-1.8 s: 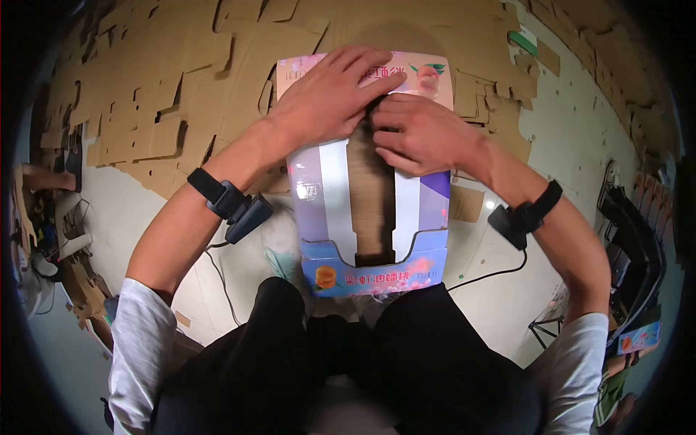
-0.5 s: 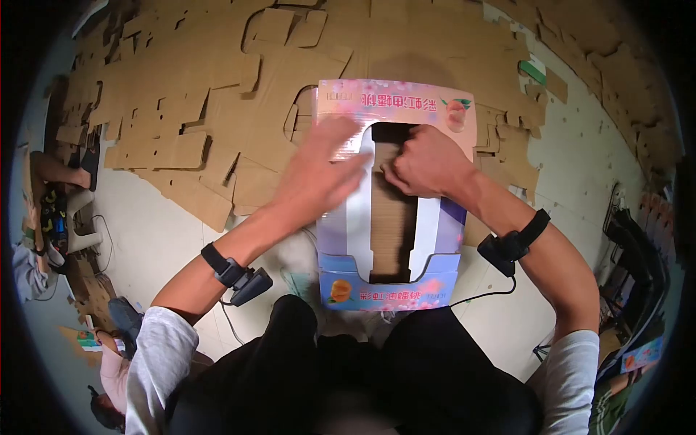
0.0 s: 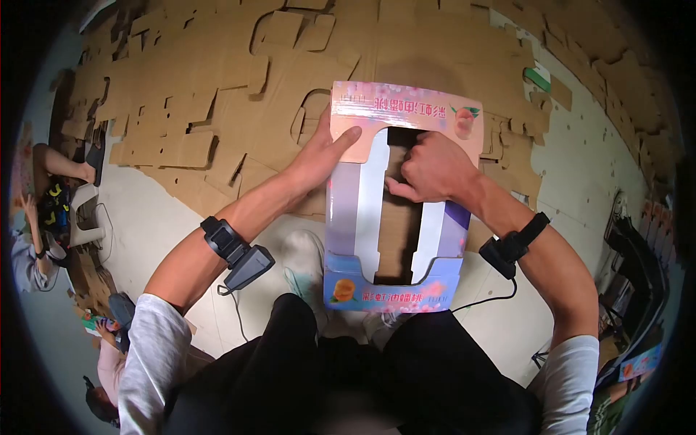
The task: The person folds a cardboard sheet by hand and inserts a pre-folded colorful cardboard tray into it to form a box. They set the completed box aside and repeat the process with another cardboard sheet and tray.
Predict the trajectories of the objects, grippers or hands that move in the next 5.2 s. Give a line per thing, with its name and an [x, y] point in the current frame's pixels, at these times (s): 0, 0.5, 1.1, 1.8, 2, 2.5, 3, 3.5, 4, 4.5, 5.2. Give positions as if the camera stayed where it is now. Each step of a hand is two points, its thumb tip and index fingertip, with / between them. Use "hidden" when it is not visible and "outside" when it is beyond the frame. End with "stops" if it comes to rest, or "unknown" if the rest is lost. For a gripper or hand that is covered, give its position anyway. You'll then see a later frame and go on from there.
colorful peach-print cardboard box: [402, 198] [505, 229] [551, 279] [566, 283] stops
foldable cardboard sheet with peach print: [183, 92] [183, 92] [183, 92] [183, 92] [168, 72] [419, 119] [398, 106] [399, 104] [402, 124] [421, 137] [413, 143]
left hand: [358, 125]/[343, 103] [296, 170]/[307, 170] [274, 167]/[283, 167] [173, 137]/[175, 118] [186, 131]/[176, 136] [368, 285]/[371, 282] [245, 168]/[256, 149] [281, 191]/[293, 161] [318, 215]/[344, 176] [313, 232]/[331, 197] [308, 226]/[332, 197]
right hand: [393, 182]/[425, 178] [543, 209]/[546, 222] [541, 255]/[543, 251] [524, 280]/[524, 279] [494, 254]/[498, 255] [549, 189]/[537, 194] [505, 224]/[498, 229] [461, 175]/[455, 182] [461, 213]/[465, 227] [438, 240]/[446, 257] [484, 271]/[479, 273]

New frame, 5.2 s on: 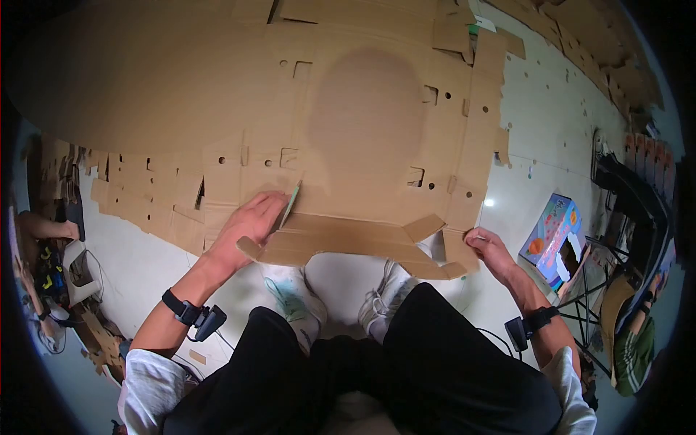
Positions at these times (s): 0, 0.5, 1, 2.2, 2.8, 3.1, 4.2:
left hand: [273, 232]/[289, 199] [274, 229]/[296, 200] [290, 232]/[309, 207] [232, 215]/[228, 205] [210, 209]/[222, 192] [231, 214]/[220, 182] [284, 249]/[327, 235]
right hand: [470, 240]/[465, 243] [467, 223]/[471, 209] [472, 227]/[476, 220] [428, 213]/[421, 172] [411, 209]/[423, 174] [418, 195]/[426, 171] [404, 194]/[416, 155]

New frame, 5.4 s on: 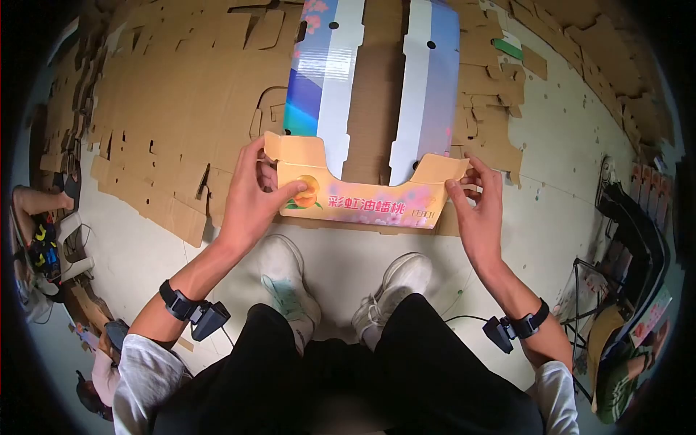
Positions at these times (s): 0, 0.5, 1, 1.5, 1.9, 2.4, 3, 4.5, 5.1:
foldable cardboard sheet with peach print: [375, 109] [374, 108] [376, 110] [376, 113] [373, 111] [383, 125] [392, 147] [371, 148] [373, 148]
left hand: [299, 184]/[277, 145] [285, 165]/[280, 156] [283, 142]/[290, 149] [294, 143]/[309, 130] [299, 145]/[314, 138] [307, 177]/[307, 175] [319, 224]/[323, 210] [355, 232]/[343, 227] [366, 228]/[354, 222]
right hand: [460, 179]/[466, 158] [446, 175]/[447, 156] [440, 169]/[445, 149] [443, 156]/[445, 137] [445, 155]/[446, 136] [450, 175]/[448, 156] [448, 204]/[443, 189] [379, 220]/[399, 219] [398, 76]/[407, 40]

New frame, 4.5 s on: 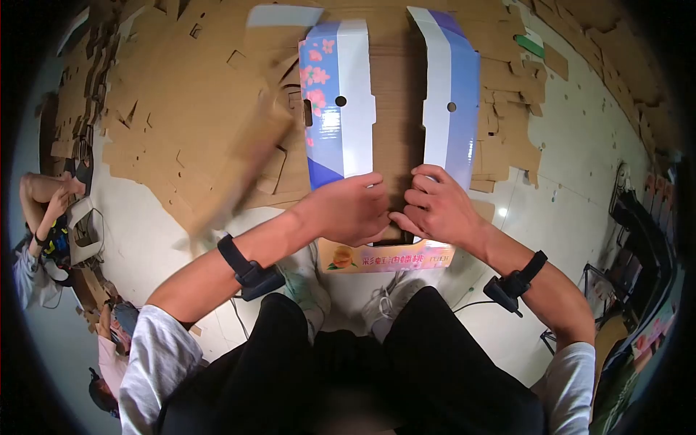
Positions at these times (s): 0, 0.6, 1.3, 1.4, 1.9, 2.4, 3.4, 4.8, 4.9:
foldable cardboard sheet with peach print: [391, 141] [394, 142] [508, 200] [479, 187] [387, 179] [401, 179] [408, 166] [416, 160] [405, 169]
left hand: [372, 226]/[360, 220] [383, 223]/[371, 216] [396, 220]/[414, 166] [398, 230]/[414, 177] [292, 120]/[282, 81] [413, 85]/[393, 44] outside [276, 3]/[343, 6] [295, 32]/[344, 33]
right hand: [397, 215]/[417, 215] [422, 69]/[432, 33] [621, 180]/[619, 148] [614, 164]/[608, 129] [462, 109]/[469, 93] [489, 106]/[486, 79] [497, 131]/[502, 168] [539, 60]/[512, 60] [515, 58]/[494, 57]

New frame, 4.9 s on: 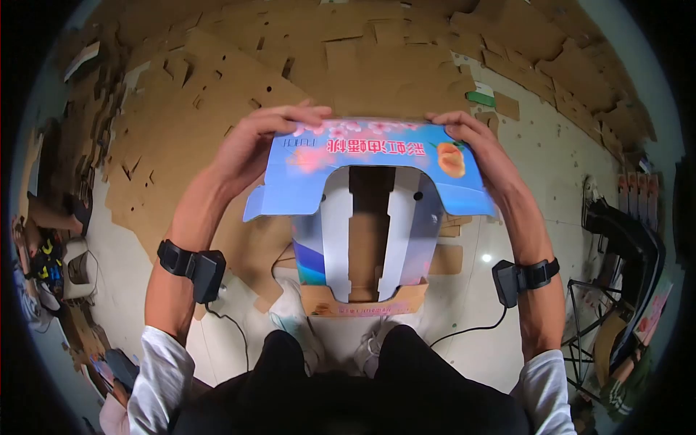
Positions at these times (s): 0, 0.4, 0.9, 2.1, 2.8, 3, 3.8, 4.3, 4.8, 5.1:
foldable cardboard sheet with peach print: [370, 217] [363, 216] [365, 214] [363, 212] [366, 212] [365, 212] [359, 210] [364, 205] stops
left hand: [291, 123]/[323, 122] [303, 121]/[320, 117] [309, 115]/[324, 114] [297, 132]/[286, 116] [310, 170]/[300, 146] [303, 168]/[298, 150] [310, 166]/[307, 135] [319, 164]/[312, 134] [310, 174]/[309, 147] [302, 170]/[310, 145]
right hand: [445, 122]/[432, 124] [427, 113]/[408, 119] [423, 119]/[406, 119] [422, 159]/[418, 162] [416, 162]/[416, 164] [414, 163]/[439, 138] [325, 167]/[309, 160] [332, 162]/[314, 154] [328, 170]/[312, 163] [316, 186]/[299, 164]

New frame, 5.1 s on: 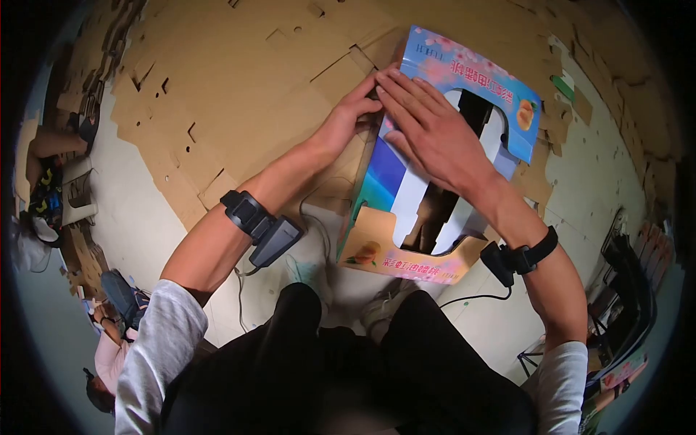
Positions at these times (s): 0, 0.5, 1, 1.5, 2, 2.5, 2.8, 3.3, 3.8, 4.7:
foldable cardboard sheet with peach print: [443, 163] [469, 177] [485, 196] [475, 183] [500, 182] [502, 178] [503, 184] [497, 195] [542, 189] [613, 270]
flat brown die-cut cardboard sheet: [239, 87] [239, 87] [239, 87] [239, 87] [239, 87] [239, 87] [239, 87] [239, 87] [239, 87] [276, 113]
left hand: [378, 100]/[387, 72] [413, 90]/[390, 64] [413, 88]/[395, 66] [411, 94]/[394, 59] [432, 161]/[474, 116] [430, 161]/[461, 130] [429, 180]/[443, 127] [407, 166]/[421, 122] [341, 172]/[343, 130] [371, 221]/[394, 203]
right hand: [395, 125]/[379, 92] [536, 122]/[535, 132] [532, 129]/[528, 150] [521, 138]/[517, 144] [462, 166]/[505, 133] [474, 162]/[503, 134] [476, 186]/[506, 155] [464, 168]/[512, 141] [557, 194]/[585, 175] [472, 86]/[477, 76]

